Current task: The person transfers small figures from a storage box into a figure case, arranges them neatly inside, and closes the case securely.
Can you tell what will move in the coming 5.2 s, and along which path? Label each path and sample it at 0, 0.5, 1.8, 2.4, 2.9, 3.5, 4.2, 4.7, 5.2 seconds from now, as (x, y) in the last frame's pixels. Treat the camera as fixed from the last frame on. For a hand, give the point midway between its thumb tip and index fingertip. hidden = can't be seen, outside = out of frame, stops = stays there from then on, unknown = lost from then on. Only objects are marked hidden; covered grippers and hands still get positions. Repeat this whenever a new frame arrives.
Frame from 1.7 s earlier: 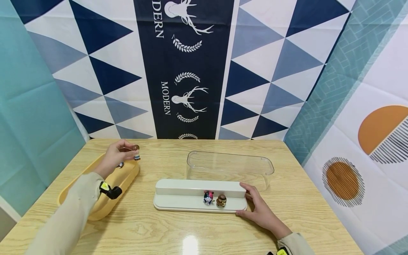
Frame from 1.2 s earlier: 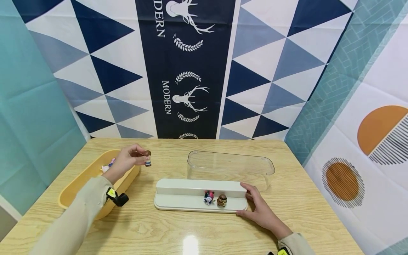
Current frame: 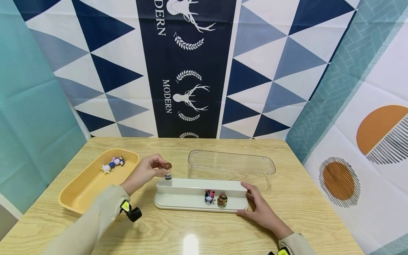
small brown-haired figure: (168, 171) (177, 177) (196, 193) (199, 197) stops
left hand: (175, 169) (183, 176) (203, 192) (207, 196) (206, 195) (191, 187) (174, 179) (163, 169) (152, 162)

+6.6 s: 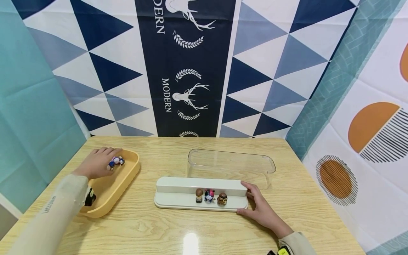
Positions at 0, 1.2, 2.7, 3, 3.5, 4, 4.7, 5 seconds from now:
small white and blue figure: (111, 164) (111, 167) (123, 156) (124, 156) (131, 154) (139, 154) (151, 160) (158, 163)
left hand: (124, 160) (116, 165) (130, 154) (131, 154) (136, 152) (142, 152) (156, 155) (162, 158)

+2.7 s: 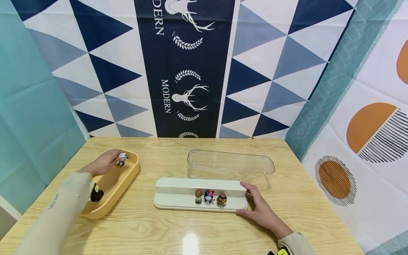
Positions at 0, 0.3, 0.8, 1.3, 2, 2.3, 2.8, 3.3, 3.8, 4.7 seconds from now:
small white and blue figure: (122, 157) (123, 157) (131, 155) (139, 155) (150, 161) (157, 164) (165, 171) (173, 179) (180, 190) (187, 198)
left hand: (130, 155) (131, 155) (136, 153) (142, 153) (155, 156) (161, 158) (171, 165) (179, 175) (186, 185) (194, 194)

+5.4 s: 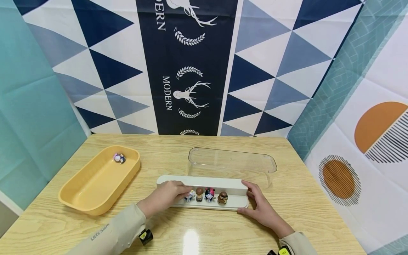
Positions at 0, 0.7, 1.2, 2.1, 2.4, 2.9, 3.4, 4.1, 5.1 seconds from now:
left hand: (197, 192) (196, 191) (197, 191) (182, 178) (174, 172) (158, 164) (143, 155) (129, 151) (126, 158)

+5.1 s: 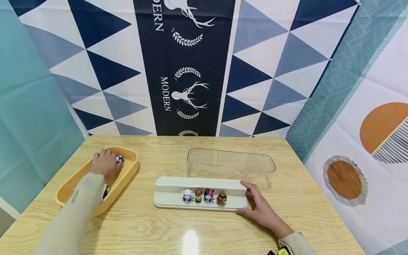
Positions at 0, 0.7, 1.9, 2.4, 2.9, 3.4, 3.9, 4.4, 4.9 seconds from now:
small purple and pink figure: (119, 159) (120, 158) (122, 158) (123, 156) (123, 154) (126, 154) (136, 156) (143, 160) (149, 166)
left hand: (124, 160) (124, 159) (130, 159) (129, 157) (130, 154) (134, 154) (142, 156) (149, 158) (156, 165)

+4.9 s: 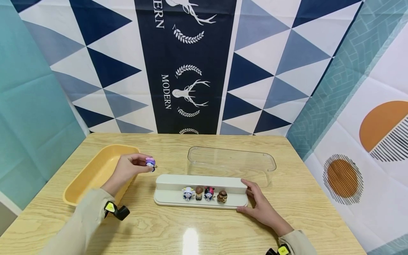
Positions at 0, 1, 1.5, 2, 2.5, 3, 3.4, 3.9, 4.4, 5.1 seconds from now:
small purple and pink figure: (150, 164) (162, 179) (167, 184) (171, 190) (173, 192) stops
left hand: (158, 163) (170, 179) (175, 185) (179, 191) (182, 194) (183, 193) (183, 194) (179, 189) (169, 183) (164, 187)

